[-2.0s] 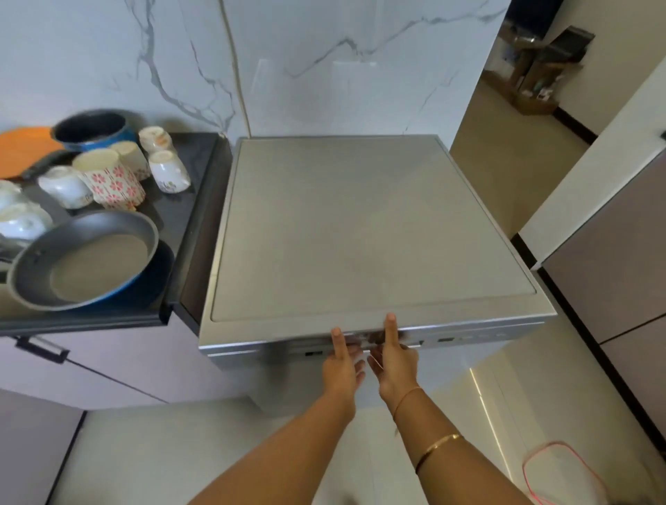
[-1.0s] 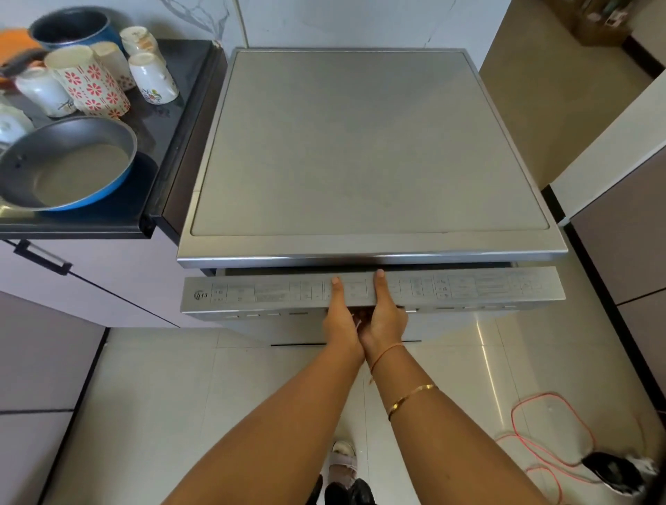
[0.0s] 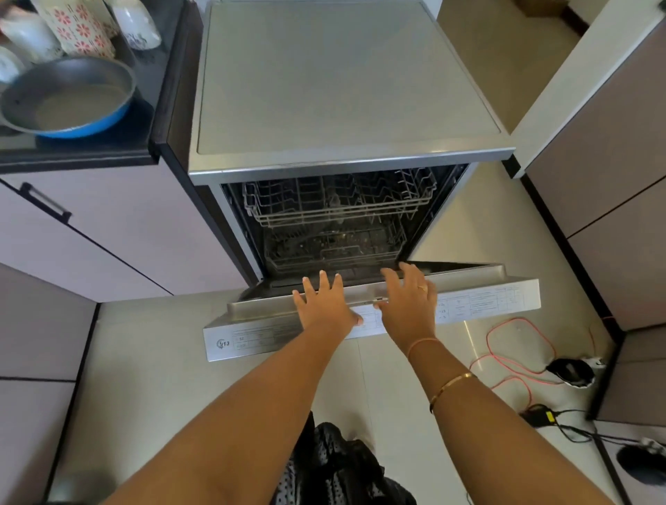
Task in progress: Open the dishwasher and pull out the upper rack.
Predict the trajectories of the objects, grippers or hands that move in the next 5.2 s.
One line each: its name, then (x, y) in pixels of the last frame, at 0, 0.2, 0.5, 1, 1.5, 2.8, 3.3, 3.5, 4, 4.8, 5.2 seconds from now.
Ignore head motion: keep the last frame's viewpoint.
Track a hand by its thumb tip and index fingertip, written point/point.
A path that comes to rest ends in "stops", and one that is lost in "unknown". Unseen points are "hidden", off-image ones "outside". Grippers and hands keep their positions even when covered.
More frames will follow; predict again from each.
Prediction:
silver dishwasher door: (369, 302) (368, 314) (360, 344) (354, 356) (352, 358) (346, 357) stops
upper wire dishwasher rack: (338, 196) (338, 196) (338, 196) hidden hidden (338, 186) (339, 184) (342, 189) (345, 223) (359, 276) (360, 280)
left hand: (359, 315)/(335, 270) (362, 355)/(339, 323) (356, 430)/(343, 409) (343, 464)/(343, 462) (342, 468)/(341, 465) (319, 233)/(311, 201) (316, 225)/(312, 201) (315, 228)/(317, 218) (321, 288)/(322, 291) (332, 401)/(325, 412) (334, 414)/(332, 423)
right hand: (380, 300)/(387, 270) (382, 333)/(369, 310) (380, 407)/(378, 396) (370, 452)/(370, 449) (362, 459)/(362, 452) (328, 237)/(328, 203) (334, 238)/(332, 202) (335, 240)/(334, 213) (348, 290)/(345, 294) (368, 403)/(369, 404) (373, 410)/(368, 411)

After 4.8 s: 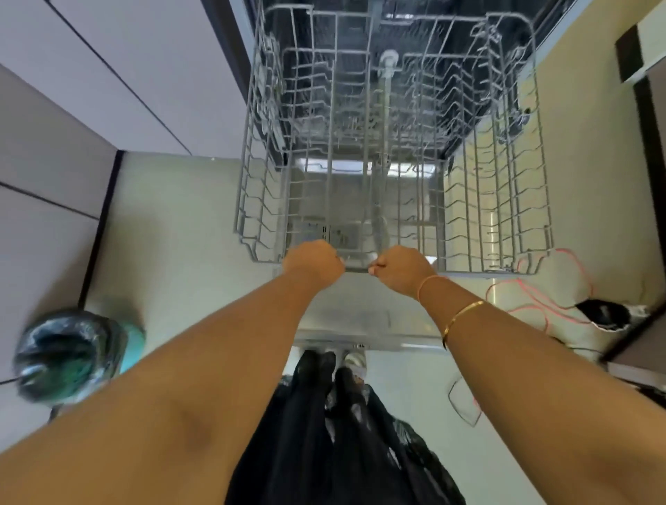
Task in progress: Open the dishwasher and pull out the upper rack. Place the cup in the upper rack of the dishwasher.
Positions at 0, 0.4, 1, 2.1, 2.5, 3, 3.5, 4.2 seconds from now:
left hand: (332, 256)/(322, 267) (331, 267)/(327, 278) (322, 232)/(327, 211) outside outside outside outside outside
right hand: (371, 264)/(372, 270) (375, 271)/(370, 275) (344, 197)/(349, 183) outside outside outside outside outside

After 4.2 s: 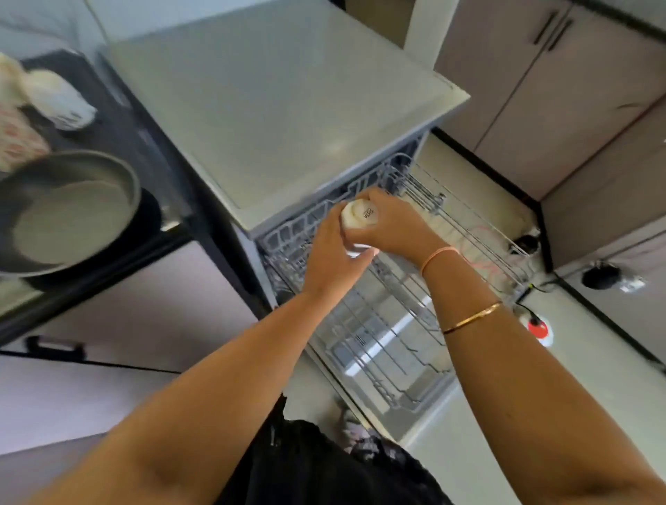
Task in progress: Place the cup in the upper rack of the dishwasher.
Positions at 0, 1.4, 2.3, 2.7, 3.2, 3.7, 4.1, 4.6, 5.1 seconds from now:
small white teacup: (359, 221) (407, 341) (413, 345) (414, 344) (416, 341) stops
left hand: (379, 244)/(356, 204) (375, 351)/(361, 366) (372, 352)/(360, 365) (372, 351)/(359, 365) (373, 350)/(360, 361) (361, 311)/(365, 298) (249, 232)/(245, 203) outside (6, 111)/(1, 95)
right hand: (345, 231)/(354, 205) (393, 356)/(407, 328) (406, 346)/(416, 324) (409, 339)/(423, 323) (412, 347)/(426, 327) (396, 298)/(405, 279) (287, 216)/(287, 185) (42, 131)/(31, 101) (22, 107)/(19, 66)

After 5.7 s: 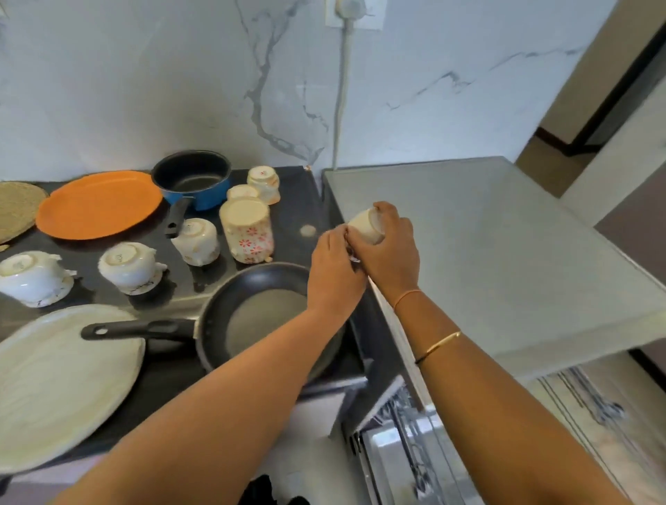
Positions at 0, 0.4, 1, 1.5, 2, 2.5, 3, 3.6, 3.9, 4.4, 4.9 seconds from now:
upper wire dishwasher rack: (531, 437) (531, 437) (526, 471) (521, 464) (526, 461) (530, 464) (539, 460) stops
white cup with small flower print: (364, 227) (560, 394) outside outside outside outside hidden hidden hidden hidden hidden
small white teacup: (131, 268) (131, 268) (131, 268) (131, 268) (131, 268) (131, 268) (131, 268) (131, 268) (130, 257) (138, 250) (346, 332)
left hand: (359, 263)/(348, 228) (561, 444)/(542, 398) outside outside outside outside (485, 494)/(485, 459) (200, 288)/(184, 260) (149, 265)/(87, 247) (156, 257)/(114, 234) (376, 366)/(324, 310)
right hand: (349, 226)/(373, 203) (548, 403)/(578, 369) outside outside outside outside (512, 476)/(505, 450) (305, 314)/(300, 291) (222, 257)/(220, 237) (220, 260)/(223, 244) (337, 357)/(358, 307)

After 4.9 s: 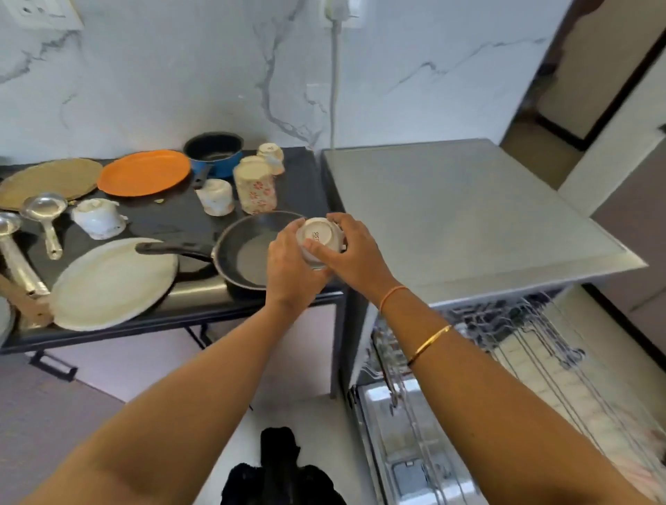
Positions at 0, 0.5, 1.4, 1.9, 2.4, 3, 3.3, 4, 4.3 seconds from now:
upper wire dishwasher rack: (505, 401) (505, 401) (494, 408) (494, 407) (498, 407) (500, 409) (501, 408) (547, 429) (547, 429)
small white teacup: (318, 238) (510, 385) (476, 438) (481, 436) (478, 431) (477, 431) (470, 433) (474, 439) (474, 439)
left hand: (339, 261)/(303, 222) (530, 416)/(499, 356) (436, 443)/(433, 432) (437, 443)/(435, 431) (436, 442)/(435, 432) (436, 442)/(434, 433) (436, 443)/(435, 433) (439, 412)/(441, 392) (409, 336)/(415, 315)
right hand: (305, 240)/(325, 217) (490, 398)/(501, 370) (468, 459)/(477, 418) (468, 450)/(486, 417) (470, 449)/(478, 410) (475, 454)/(475, 412) (470, 455)/(467, 414) (471, 395)/(479, 370) (434, 308)/(435, 284)

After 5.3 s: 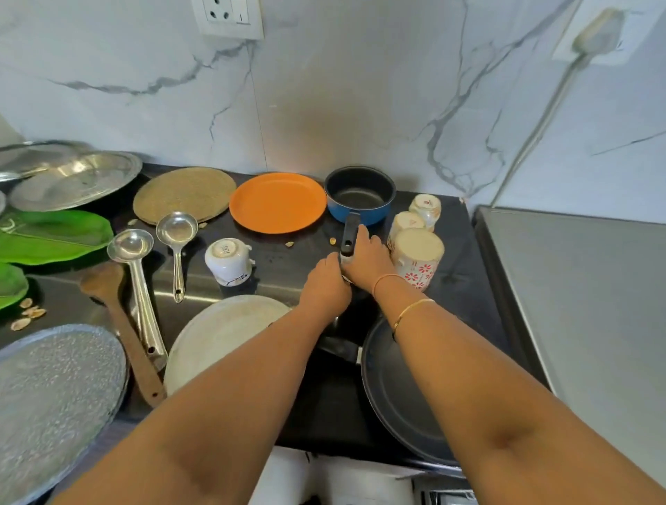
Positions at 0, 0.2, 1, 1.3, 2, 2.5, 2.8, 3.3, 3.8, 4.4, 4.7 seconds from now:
small white teacup: (344, 262) (351, 258) outside outside outside outside outside hidden hidden hidden hidden
tall mug with red flowers: (416, 258) (416, 258) (416, 258) (416, 258) (416, 258) (416, 258) (416, 258) (416, 258) (416, 258) (421, 261) (456, 248)
left hand: (345, 280)/(343, 271) (354, 284)/(344, 263) outside outside outside outside outside outside (514, 328)/(495, 284) (444, 267)/(395, 232) (483, 264)/(434, 218)
right hand: (338, 258)/(361, 224) (340, 259)/(361, 228) outside outside outside outside outside outside (592, 365)/(587, 328) (518, 297)/(522, 276) (542, 293)/(549, 276)

